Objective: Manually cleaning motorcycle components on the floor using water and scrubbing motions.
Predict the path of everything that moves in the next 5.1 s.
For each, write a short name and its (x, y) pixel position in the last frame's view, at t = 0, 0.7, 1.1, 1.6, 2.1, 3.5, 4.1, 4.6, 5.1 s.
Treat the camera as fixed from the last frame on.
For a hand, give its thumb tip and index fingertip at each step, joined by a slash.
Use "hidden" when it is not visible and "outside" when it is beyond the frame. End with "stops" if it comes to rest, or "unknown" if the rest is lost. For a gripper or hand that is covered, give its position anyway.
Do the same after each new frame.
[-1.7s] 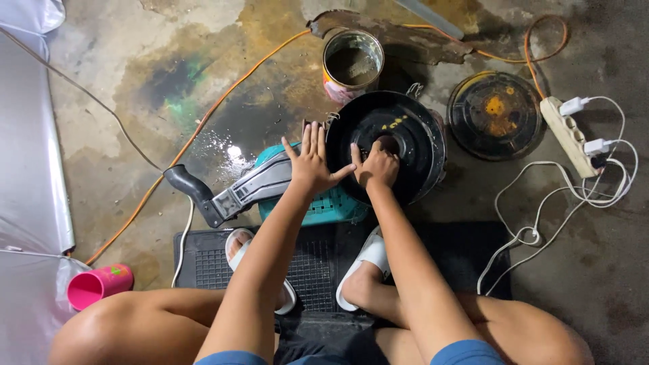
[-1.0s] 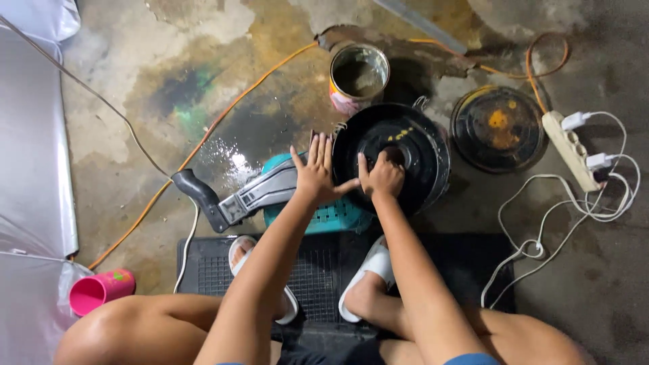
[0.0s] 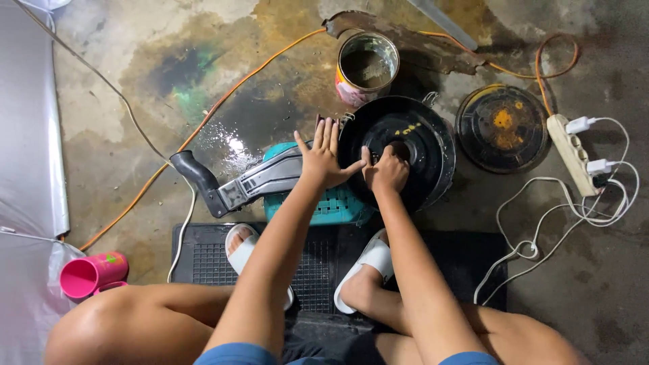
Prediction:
black air cleaner housing with intake duct: (359, 162) (364, 166) (364, 145) (369, 144) (362, 154) (360, 154) (359, 158) (359, 155) (359, 152)
right hand: (364, 150)/(386, 156) (368, 152)/(389, 159) (372, 132)/(392, 133) (375, 129)/(397, 135) (365, 145)/(388, 149) (363, 145)/(385, 150) (360, 148)/(384, 151) (360, 147)/(385, 149) (362, 145)/(386, 144)

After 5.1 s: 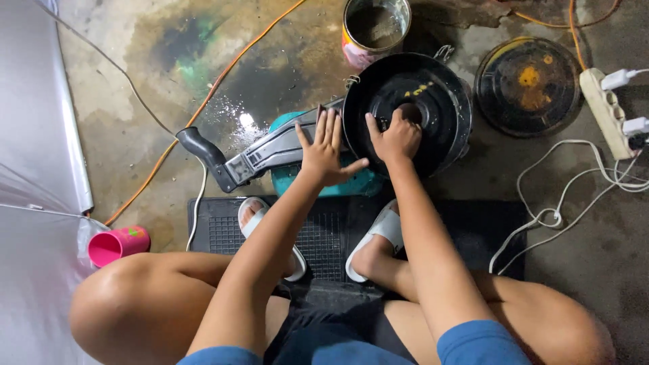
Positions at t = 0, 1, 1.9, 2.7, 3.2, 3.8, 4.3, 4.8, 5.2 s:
left hand: (368, 164)/(337, 117) (370, 140)/(337, 95) (369, 149)/(337, 104) (372, 175)/(339, 122) (370, 173)/(338, 123) (370, 157)/(338, 113) (370, 155)/(337, 108) (367, 153)/(335, 106) (366, 163)/(336, 114)

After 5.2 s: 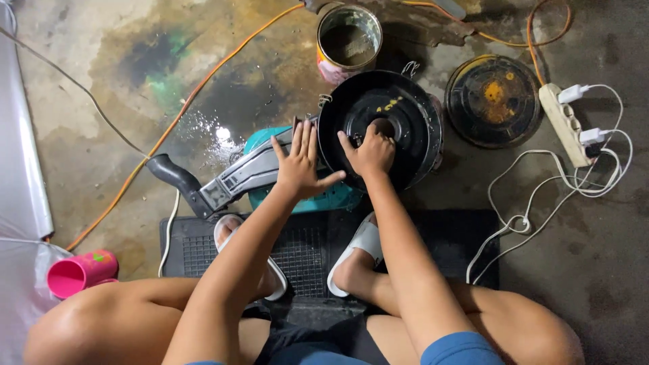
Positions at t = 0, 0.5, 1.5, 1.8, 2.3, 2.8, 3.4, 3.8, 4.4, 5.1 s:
left hand: (344, 176)/(312, 129) (343, 172)/(312, 124) (346, 172)/(313, 125) (348, 169)/(314, 125) (349, 162)/(314, 119) (346, 160)/(312, 118) (346, 177)/(314, 131) (348, 165)/(315, 119) (352, 175)/(318, 128) (348, 166)/(317, 123)

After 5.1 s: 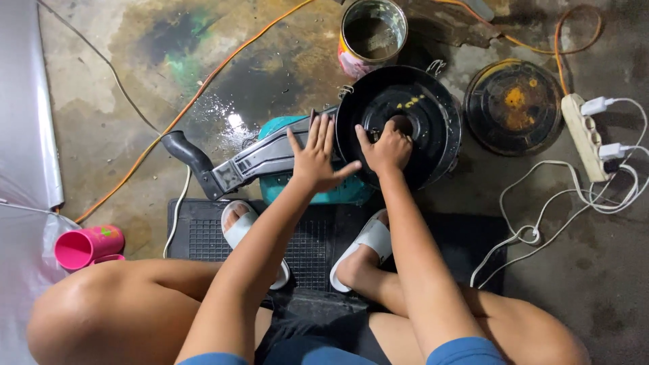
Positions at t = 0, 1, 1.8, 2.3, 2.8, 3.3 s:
black air cleaner housing with intake duct: (359, 136) (362, 135) (364, 130) (371, 126) stops
left hand: (359, 167)/(331, 121) (357, 172)/(322, 124) (334, 165)/(290, 123) (306, 172)/(265, 138) (379, 168)/(341, 119) (300, 160)/(254, 126)
right hand: (358, 129)/(387, 131) (360, 129)/(393, 127) (362, 126)/(393, 127) (369, 121)/(400, 124) stops

